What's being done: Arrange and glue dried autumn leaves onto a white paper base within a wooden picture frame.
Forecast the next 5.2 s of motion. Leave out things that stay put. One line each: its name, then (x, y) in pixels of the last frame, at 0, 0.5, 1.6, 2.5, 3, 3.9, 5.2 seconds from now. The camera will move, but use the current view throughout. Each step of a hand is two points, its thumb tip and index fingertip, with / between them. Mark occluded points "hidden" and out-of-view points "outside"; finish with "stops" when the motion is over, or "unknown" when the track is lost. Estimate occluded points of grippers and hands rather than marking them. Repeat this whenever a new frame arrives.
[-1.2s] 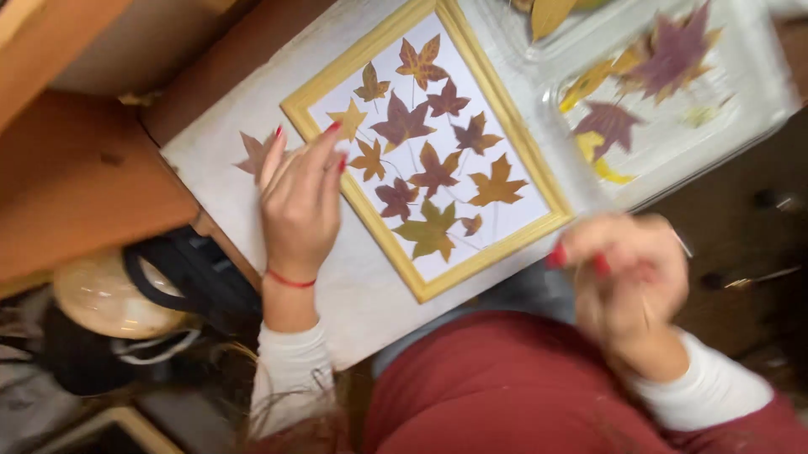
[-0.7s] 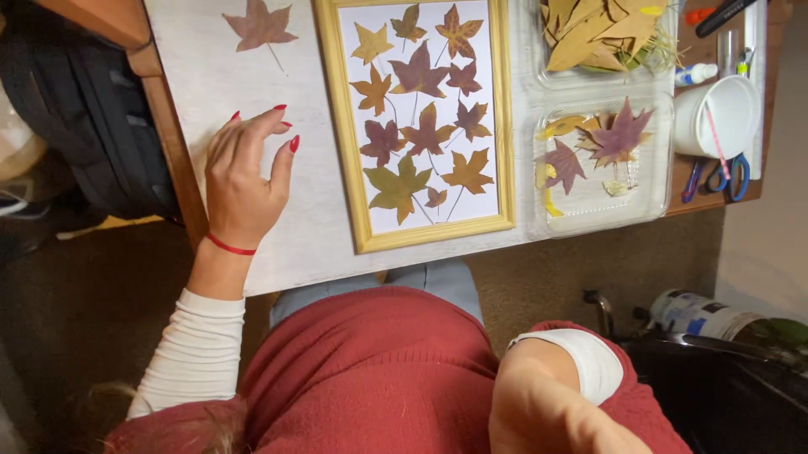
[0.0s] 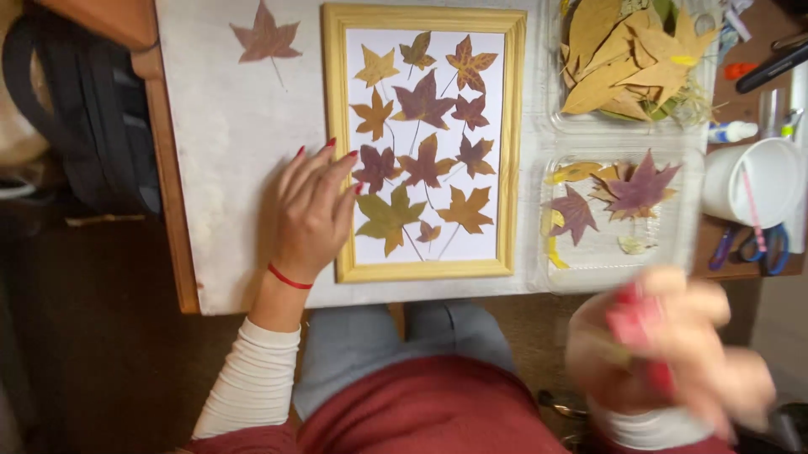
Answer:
metal tweezers: hidden (518, 171) (500, 161) (533, 145) (511, 171) (446, 180) (455, 180)
left hand: (351, 183)/(351, 157) (461, 106)/(492, 84) (482, 94)/(515, 73) (462, 90)/(489, 70) (431, 177)/(443, 147) (420, 209)/(411, 170) (428, 222)/(414, 173)
right hand: (670, 393)/(626, 348) (523, 183)/(528, 162) (504, 167)/(505, 123) (524, 155)/(518, 146) (512, 181)/(515, 160) (449, 174)/(446, 155) (458, 173)/(466, 169)

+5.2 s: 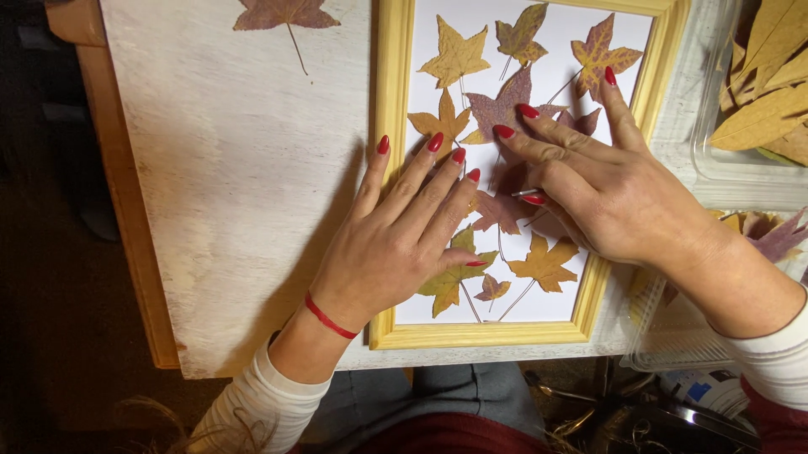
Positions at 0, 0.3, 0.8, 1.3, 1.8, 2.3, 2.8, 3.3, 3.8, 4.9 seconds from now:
metal tweezers: (526, 193) (653, 159) (654, 123) (629, 115) (634, 121) (697, 119) (532, 182) (405, 231) (257, 273) hidden
orange leaf with red mottling: (601, 58) (601, 58) (601, 58) (576, 67) (553, 84) (519, 40) stops
left hand: (483, 266)/(469, 183) (501, 268)/(488, 180) (608, 236)/(611, 122) (606, 216)/(617, 107) (583, 218)/(591, 108) (546, 272)/(554, 182) (430, 312)/(421, 275) (423, 369)/(410, 324) (234, 348)/(218, 323) (278, 312)/(283, 301)
right hand: (543, 189)/(558, 185) (650, 165)/(654, 151) (675, 143)/(689, 105) (654, 145)/(678, 81) (657, 139)/(674, 81) (714, 139)/(723, 107) (485, 344)/(476, 324) (540, 357)/(536, 339) outside outside

